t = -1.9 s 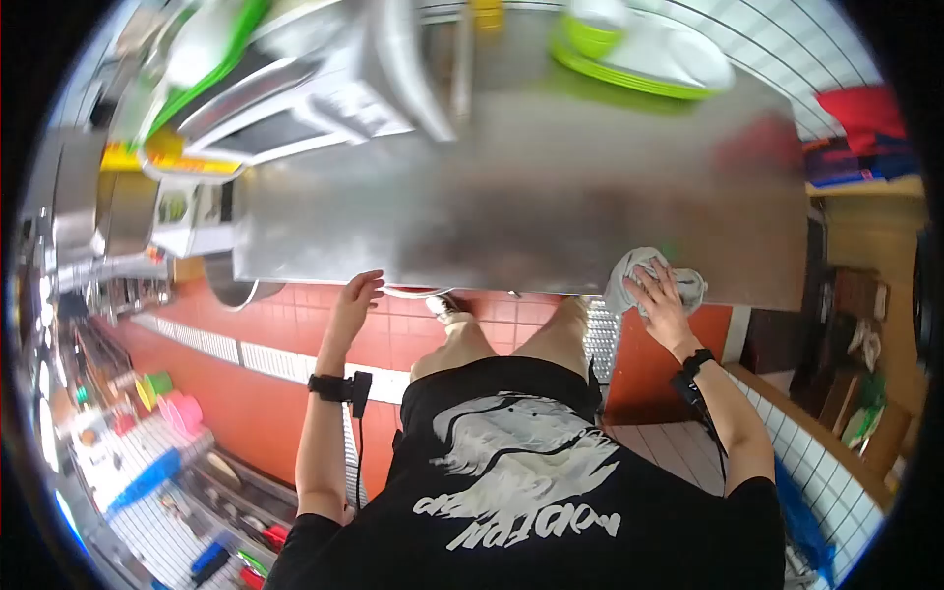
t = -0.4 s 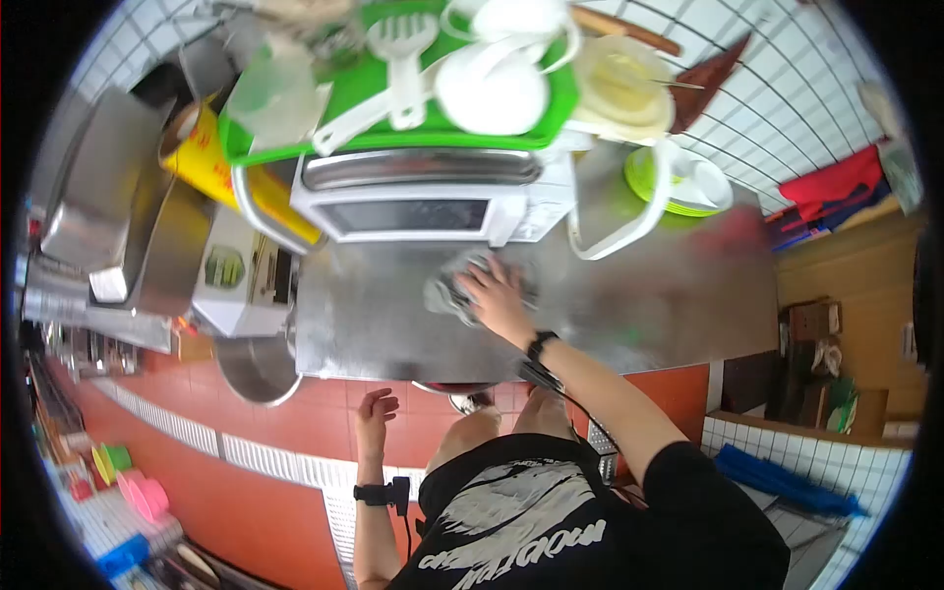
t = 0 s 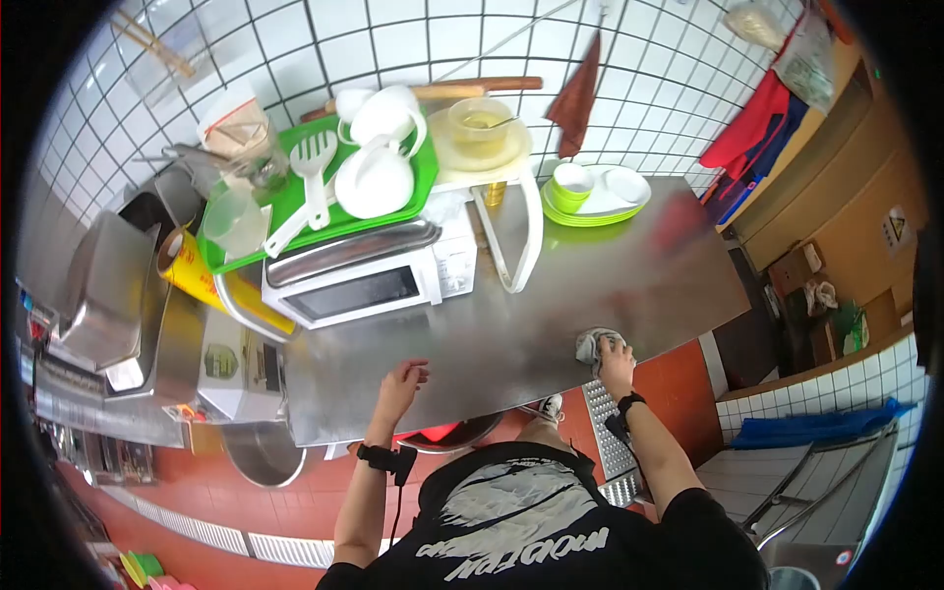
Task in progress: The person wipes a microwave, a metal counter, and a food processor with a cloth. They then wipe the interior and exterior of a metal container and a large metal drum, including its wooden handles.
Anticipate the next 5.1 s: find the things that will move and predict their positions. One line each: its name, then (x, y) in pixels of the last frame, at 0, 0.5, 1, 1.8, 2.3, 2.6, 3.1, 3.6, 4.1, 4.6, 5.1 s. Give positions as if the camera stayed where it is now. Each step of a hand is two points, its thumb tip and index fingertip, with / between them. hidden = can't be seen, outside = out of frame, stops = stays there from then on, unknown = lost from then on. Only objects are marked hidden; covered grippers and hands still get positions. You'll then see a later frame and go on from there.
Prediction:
light grey cleaning cloth: (597, 347) (553, 243) (523, 307) (498, 321) (472, 264) (447, 275) (478, 326) (454, 302) (452, 326) (445, 289) (432, 327)
left hand: (414, 368)/(425, 364) (485, 250)/(491, 243) (535, 241)/(522, 239) (448, 303)/(445, 296) (423, 298)/(416, 274) (427, 308)/(422, 285) (407, 303)/(411, 319) (410, 339)/(419, 337) (365, 378)/(370, 371) (359, 383)/(362, 375) (341, 393)/(343, 383)
right hand: (603, 361)/(603, 337) (562, 250)/(580, 206) (528, 313)/(530, 288) (495, 332)/(497, 301) (474, 282)/(478, 257) (453, 293)/(456, 268) (470, 319)/(483, 296) (452, 298)/(470, 280) (453, 298)/(461, 296) (447, 299)/(450, 274) (433, 320)/(436, 293)

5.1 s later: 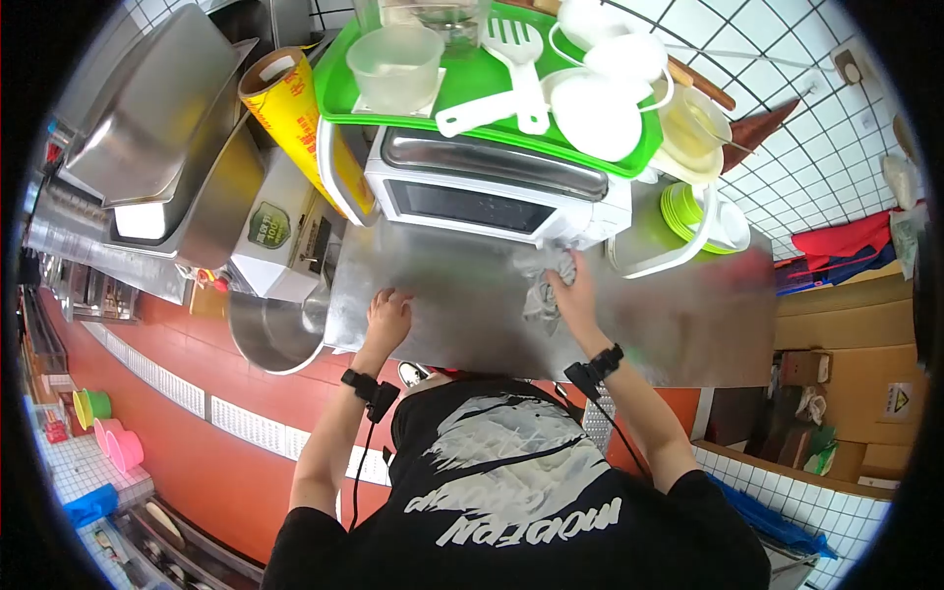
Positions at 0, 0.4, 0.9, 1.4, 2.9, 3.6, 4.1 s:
light grey cleaning cloth: (546, 280) (501, 209) (410, 274) (438, 235) (339, 293) (432, 349) (662, 425)
left hand: (405, 306)/(409, 295) (374, 314)/(380, 304) (356, 307)/(363, 300) (372, 305)/(382, 299) (312, 308)/(320, 297) (351, 347)/(358, 339) (502, 446)/(509, 435)
right hand: (550, 273)/(565, 248) (501, 235)/(498, 197) (409, 260)/(409, 237) (440, 246)/(440, 232) (337, 314)/(331, 301) (428, 384)/(427, 371) (643, 437)/(649, 420)

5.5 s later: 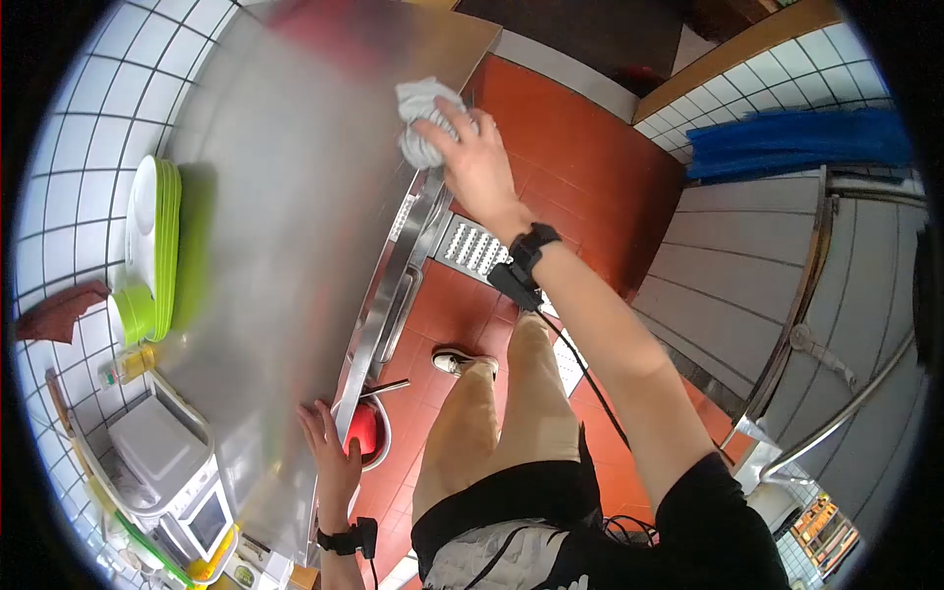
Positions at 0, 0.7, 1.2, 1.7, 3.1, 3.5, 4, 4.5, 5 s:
light grey cleaning cloth: (426, 121) (494, 75) (485, 322) (473, 150) (385, 274) (395, 247) (356, 346) (389, 266) (382, 280)
left hand: (350, 441)/(319, 401) (358, 437)/(311, 395) (350, 425)/(309, 404) (324, 444)/(329, 417) (387, 346)/(369, 338) (378, 369)/(358, 363) (370, 383)/(344, 383) (374, 381)/(355, 375) (376, 379)/(356, 374)
right hand: (451, 161)/(415, 129) (480, 74)/(500, 52) (486, 306)/(475, 293) (487, 121)/(474, 113) (397, 308)/(380, 310) (410, 260)/(391, 266) (388, 363)/(371, 373) (405, 261)/(384, 262) (386, 290)/(368, 289)

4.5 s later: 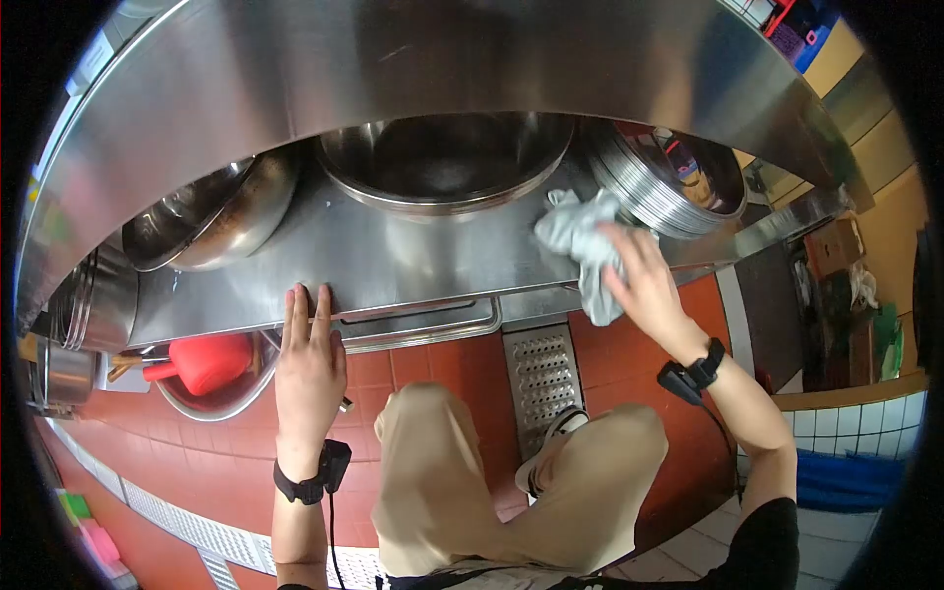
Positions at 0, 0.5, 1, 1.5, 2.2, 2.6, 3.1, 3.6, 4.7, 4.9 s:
light grey cleaning cloth: (586, 245) (559, 244) (572, 236) (569, 198) (545, 223) (395, 300) (422, 300) (200, 319) (324, 280) (229, 315)
left hand: (326, 338)/(320, 288) (331, 341)/(323, 289) (321, 337)/(321, 295) (415, 302)/(418, 256) (433, 282)/(432, 226) (419, 348)/(432, 276) (415, 327)/(457, 288) (194, 357)/(183, 314) (330, 303)/(350, 253) (232, 342)/(232, 294)
right hand: (606, 268)/(600, 230) (536, 263)/(526, 228) (570, 265)/(587, 202) (528, 195)/(549, 149) (524, 261)/(526, 209) (468, 337)/(428, 299) (556, 263)/(549, 243) (558, 267)/(551, 241) (546, 285)/(545, 237) (545, 284)/(544, 235)

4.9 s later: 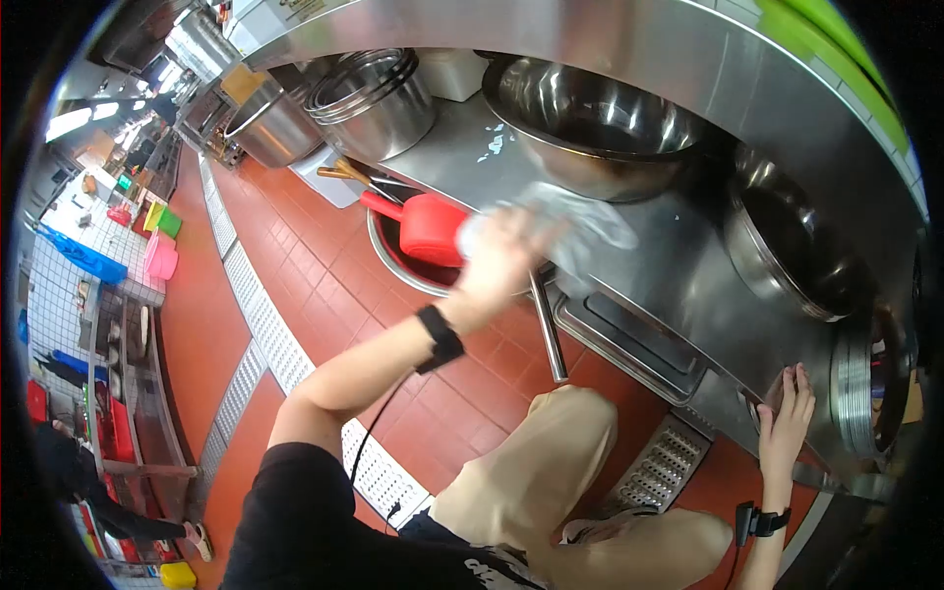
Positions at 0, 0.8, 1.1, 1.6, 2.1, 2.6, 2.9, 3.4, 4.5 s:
light grey cleaning cloth: (549, 229) (662, 270) (758, 363) (760, 358) (836, 474) (859, 465) (799, 381) (764, 357) hidden
left hand: (528, 249)/(569, 217) (657, 327)/(681, 273) (742, 406)/(764, 345) (690, 350)/(705, 327) (638, 308)/(669, 284) (639, 311)/(671, 285) (644, 313)/(671, 284) (648, 315)/(680, 286) outside
right hand: (765, 404)/(790, 369) (762, 405)/(791, 370) (734, 426)/(783, 354) (730, 401)/(741, 376) (820, 492)/(845, 472) (857, 463)/(869, 459) (783, 403)/(810, 379) (743, 375)/(759, 343) unknown

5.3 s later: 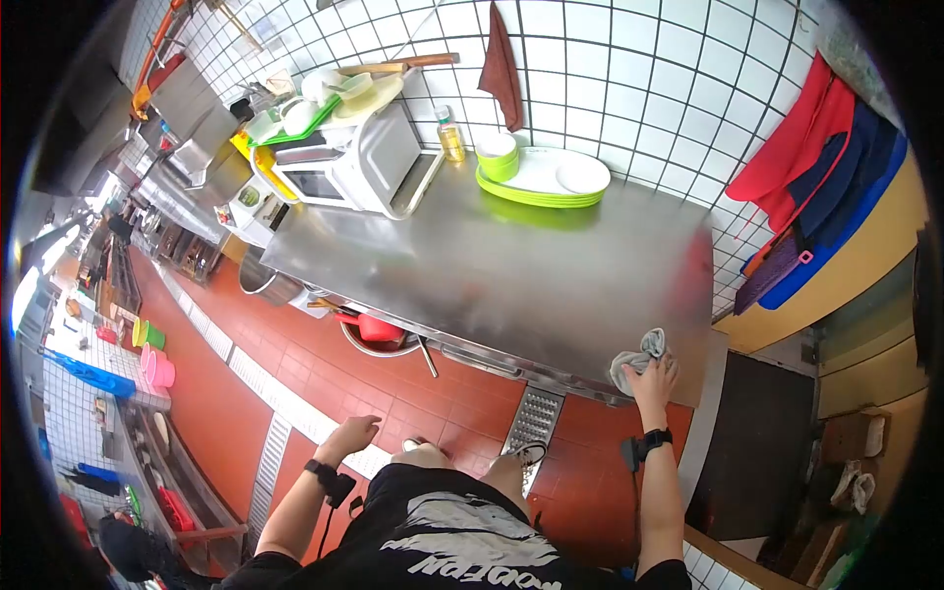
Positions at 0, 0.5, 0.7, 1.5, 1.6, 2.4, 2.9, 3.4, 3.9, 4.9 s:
light grey cleaning cloth: (637, 361) (632, 369) (625, 371) (421, 301) (394, 292) (304, 272) (281, 270) (243, 223) (238, 212) (277, 246)
left hand: (378, 425)/(381, 417) (434, 427)/(444, 415) (417, 434)/(427, 422) (351, 325)/(359, 320) (344, 316)/(351, 310) (208, 359)/(213, 355) (201, 350)/(205, 348) (200, 261)/(205, 258) (215, 218)/(218, 212) (218, 213)/(219, 213)
right hand: (625, 369)/(654, 359) (609, 384)/(631, 352) (602, 389)/(626, 354) (423, 333)/(407, 316) (390, 319)/(379, 305) (303, 288)/(300, 265) (280, 275)/(280, 263) (243, 220)/(248, 212) (237, 218)/(240, 207) (277, 241)/(288, 247)

